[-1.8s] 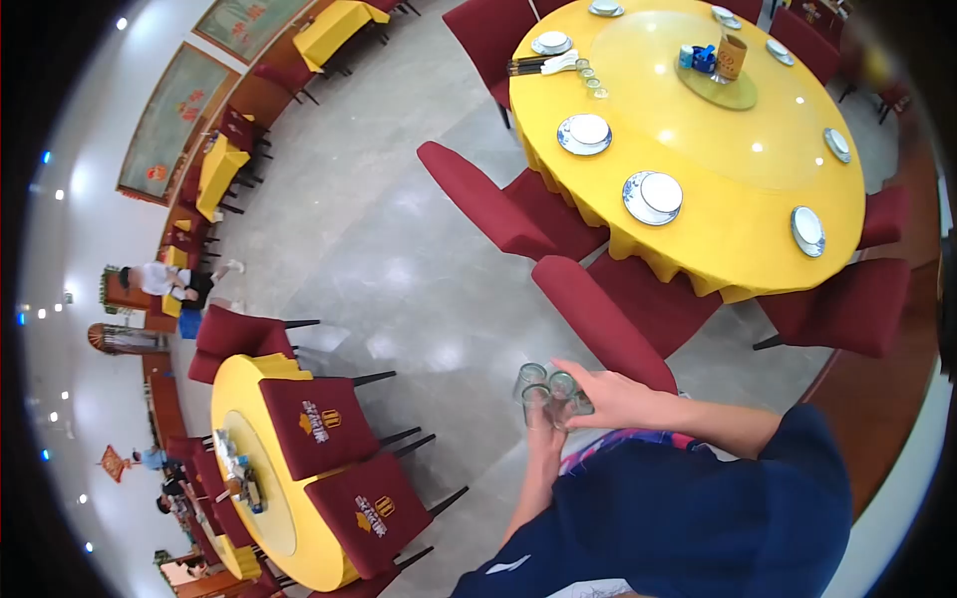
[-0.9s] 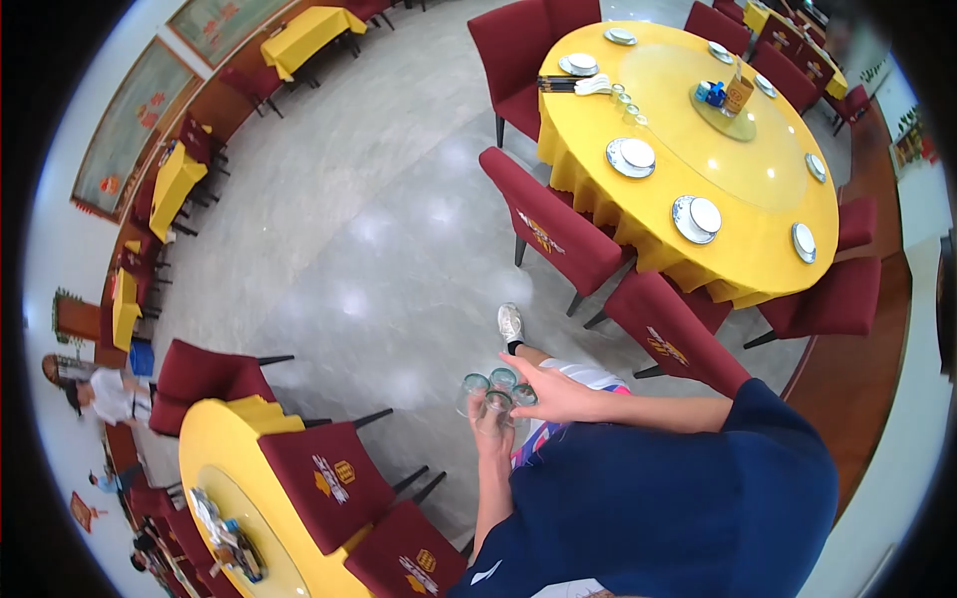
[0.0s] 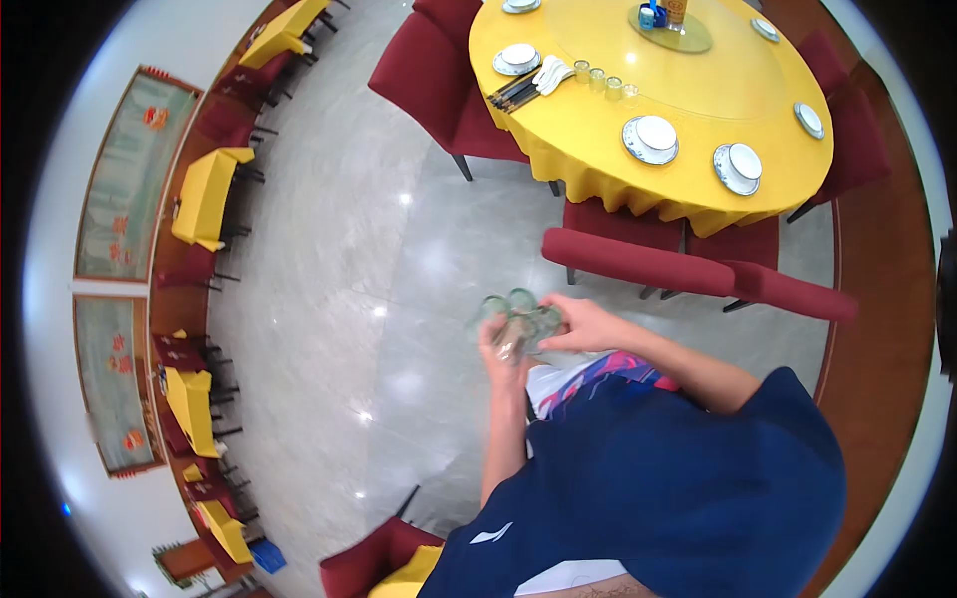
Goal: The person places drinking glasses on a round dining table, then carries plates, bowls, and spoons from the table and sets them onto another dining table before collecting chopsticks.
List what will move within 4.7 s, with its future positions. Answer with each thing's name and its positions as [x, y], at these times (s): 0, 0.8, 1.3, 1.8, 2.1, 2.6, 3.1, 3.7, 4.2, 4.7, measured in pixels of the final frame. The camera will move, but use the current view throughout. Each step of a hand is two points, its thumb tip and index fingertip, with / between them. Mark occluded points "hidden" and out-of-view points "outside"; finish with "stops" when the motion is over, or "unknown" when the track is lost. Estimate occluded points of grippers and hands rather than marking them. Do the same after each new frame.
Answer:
small clear drinking glass: [547, 320] [427, 212] [529, 68] [569, 82] stops
small clear drinking glass: [490, 312] [361, 254] [395, 157] [427, 82] [478, 66] [548, 77] [584, 84] stops
small clear drinking glass: [514, 333] [375, 276] [388, 180] [419, 100] [464, 81] [490, 74] [470, 79] [488, 80] [590, 100] [600, 93]
small clear drinking glass: [520, 302] [387, 254] [409, 175] [440, 99] [480, 85] [492, 87] [481, 89] [487, 92] stops
left hand: [508, 325]/[506, 319] [365, 262]/[364, 256] [383, 162]/[396, 160] [426, 80]/[432, 85] [474, 64]/[481, 70] [493, 63]/[501, 69] [475, 67]/[481, 74] [493, 72]/[498, 78] stops
right hand: [545, 351]/[541, 313] [403, 224]/[428, 203] [508, 67]/[536, 67] [560, 81]/[578, 76] [530, 80]/[543, 78] [542, 70]/[556, 74] [574, 82]/[591, 79] [501, 66]/[501, 70] [578, 89]/[592, 87] [591, 85]/[610, 84]

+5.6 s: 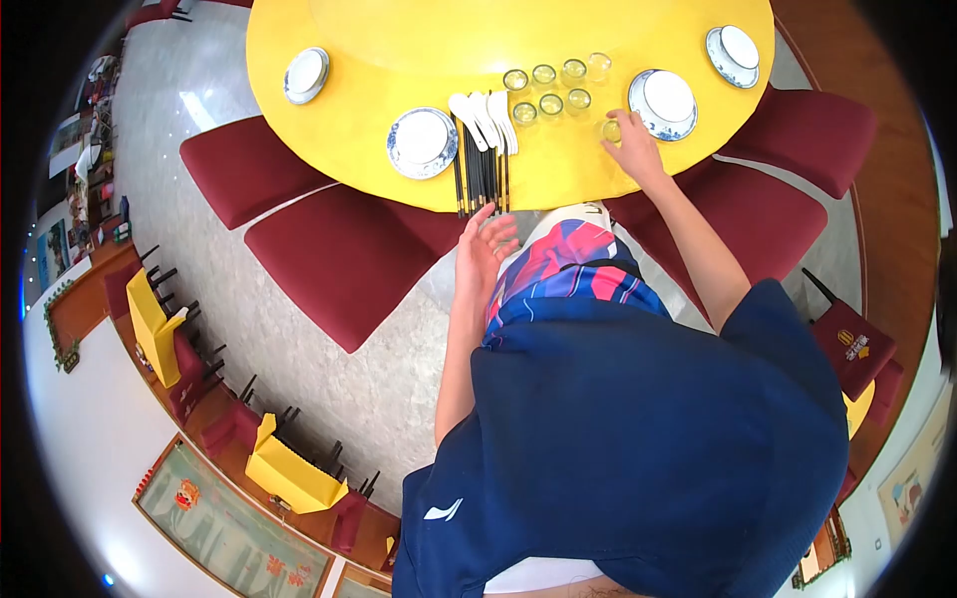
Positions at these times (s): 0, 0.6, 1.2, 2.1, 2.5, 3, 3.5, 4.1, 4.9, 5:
small clear drinking glass: [610, 132] [603, 92] stops
white bowl with dark rim: [668, 97] [669, 94] [672, 110] [627, 160] [640, 153] [599, 141] stops
white bowl with dark rim: [420, 138] [420, 138] [420, 138] [481, 147] [590, 145] [599, 143] hidden hidden hidden hidden
white bowl with dark rim: [739, 48] [739, 48] [739, 48] [739, 48] [739, 48] [739, 48] [739, 48] [717, 48] [605, 142] [606, 142]
left hand: [474, 222]/[494, 206] [468, 232]/[483, 219] [440, 197]/[456, 196] [468, 165]/[473, 183] [574, 154]/[572, 171] [550, 159]/[565, 173] [477, 208]/[498, 217] [427, 219]/[451, 226] [299, 91]/[321, 93] [302, 87]/[320, 90]
right hand: [607, 142]/[612, 116] [660, 106]/[674, 107] [676, 131]/[670, 142] [638, 184]/[629, 196] [654, 170]/[648, 182] [620, 154]/[618, 168] [721, 79]/[711, 91] [718, 67]/[710, 73] [615, 154]/[610, 174] [616, 156]/[612, 177]

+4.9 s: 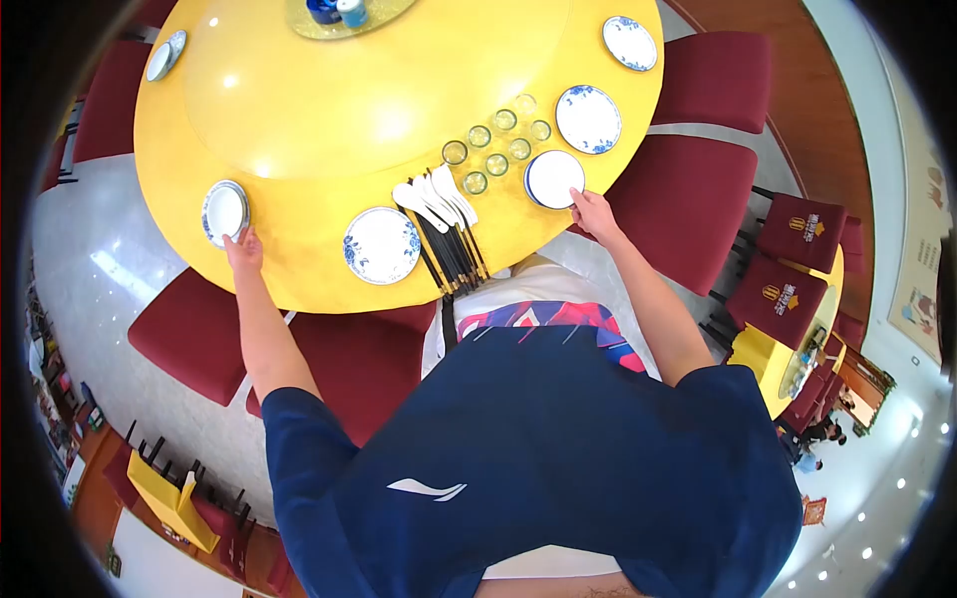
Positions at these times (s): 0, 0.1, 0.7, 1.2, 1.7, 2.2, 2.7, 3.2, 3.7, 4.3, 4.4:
white bowl with dark rim: [547, 181] [547, 181] [547, 181] [548, 183] [574, 179] [557, 173] [552, 171] hidden hidden hidden hidden
white bowl with dark rim: [556, 179] [557, 179] [555, 179] [552, 180] [585, 181] [563, 172] stops
white bowl with dark rim: [223, 212] [223, 213] [339, 203] [505, 220] [534, 193] [552, 175] hidden hidden hidden hidden hidden
left hand: [223, 234]/[245, 226] [224, 228]/[243, 224] [338, 229]/[355, 240] [492, 242]/[504, 257] [524, 209]/[527, 226] [528, 191]/[538, 202] [521, 197]/[534, 204] [513, 209]/[526, 221] [417, 278]/[431, 279] [372, 275]/[385, 282] [374, 273]/[385, 284]
right hand: [572, 189]/[573, 209] [573, 190]/[575, 211] [613, 196]/[605, 215] [566, 174]/[563, 164] [597, 176]/[591, 164] [582, 167]/[580, 152] [570, 167]/[568, 153] [610, 134]/[604, 153] [615, 125]/[617, 145] [634, 71]/[622, 82] [633, 64]/[621, 74]

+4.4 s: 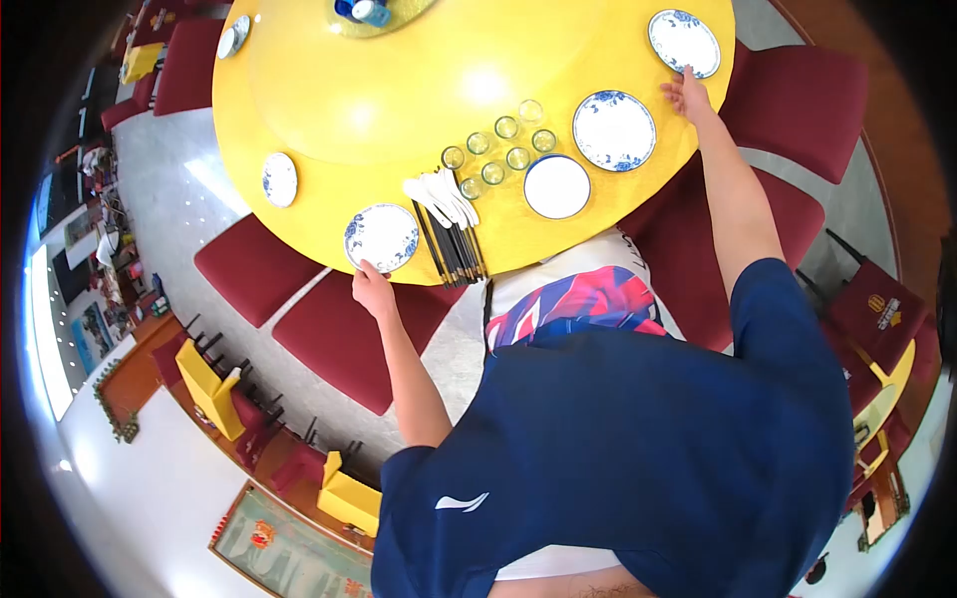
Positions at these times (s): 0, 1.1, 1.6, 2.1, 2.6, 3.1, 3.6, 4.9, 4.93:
blue floral plate: [381, 238] [617, 129] [607, 125] hidden hidden hidden hidden hidden hidden
blue floral plate: [683, 43] [689, 122] [637, 136] [603, 132] [590, 133] [590, 133] [590, 133] hidden hidden
blue floral plate: [280, 179] [280, 179] [280, 179] [280, 179] [281, 178] [296, 210] [423, 279] [619, 135] [619, 135]
left hand: [363, 260]/[376, 268] [592, 118]/[573, 134] [584, 111]/[568, 128] [324, 218]/[336, 214] [283, 197]/[299, 193] [298, 231]/[312, 237] [414, 290]/[423, 311] [496, 393]/[500, 395] [498, 395]/[503, 397]
right hand: [685, 68]/[672, 79] [697, 155]/[686, 169] [654, 168]/[645, 183] [630, 161]/[627, 182] [644, 333]/[632, 343] [556, 287]/[556, 297] [478, 268]/[484, 277] [655, 155]/[650, 166] [655, 154]/[652, 167]

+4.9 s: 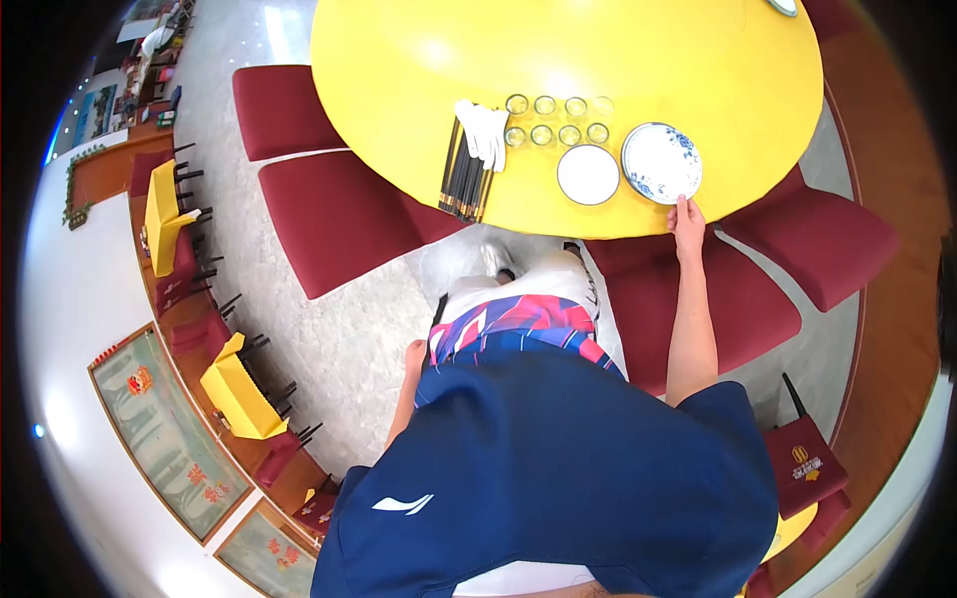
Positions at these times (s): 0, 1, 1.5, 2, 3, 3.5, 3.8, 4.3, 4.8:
left hand: [426, 339]/[428, 344] [455, 421]/[460, 417] [401, 409]/[406, 405] [344, 398]/[353, 396] [279, 323]/[284, 319] [266, 299]/[271, 295] [272, 297]/[274, 295] [243, 226]/[247, 223] [222, 140]/[228, 139]
right hand: [682, 195]/[674, 204] [400, 348]/[410, 352] [397, 316]/[401, 312] [320, 310]/[325, 312] [362, 359]/[367, 359] [332, 261]/[337, 259] [285, 214]/[288, 210] [307, 216]/[312, 216] [283, 168]/[286, 166]

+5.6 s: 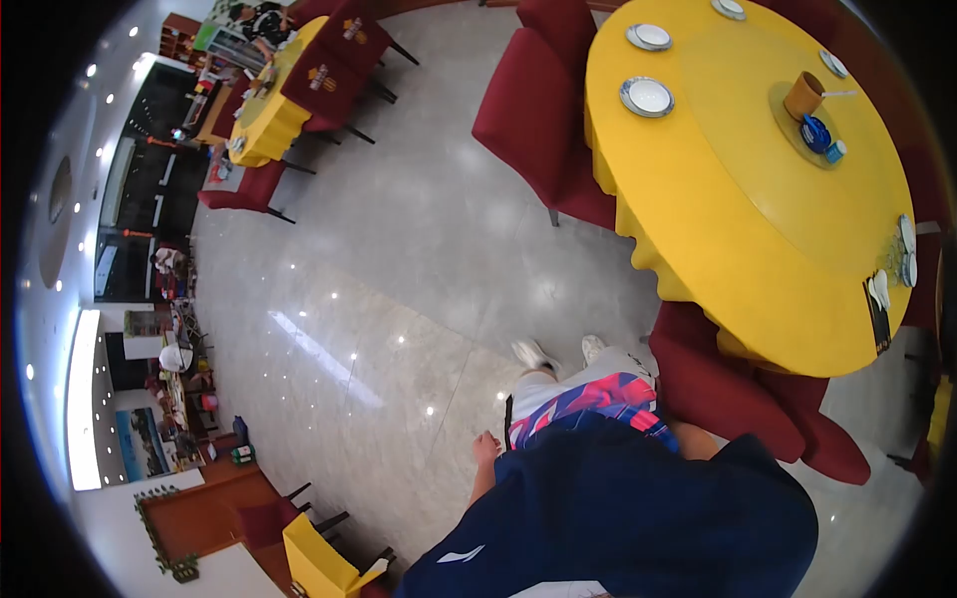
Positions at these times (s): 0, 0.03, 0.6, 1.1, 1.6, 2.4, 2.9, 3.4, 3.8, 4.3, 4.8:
white bowl with dark rim: [648, 96] [648, 96] [648, 96] [648, 96] [657, 100] outside outside outside outside outside outside
white bowl with dark rim: [650, 34] [650, 34] [650, 34] [650, 34] [650, 34] [650, 34] [650, 34] [655, 32] [659, 44] outside outside
left hand: [488, 429]/[494, 436] [486, 424]/[492, 433] [445, 307]/[453, 313] [392, 227]/[401, 234] [374, 212]/[373, 222] outside outside outside outside outside outside
right hand: [664, 378]/[659, 383] [663, 379]/[659, 384] [609, 344]/[604, 349] [641, 114]/[636, 125] [655, 112]/[644, 115] outside/[481, 15] outside [639, 28]/[639, 32] [654, 40]/[650, 37] outside outside

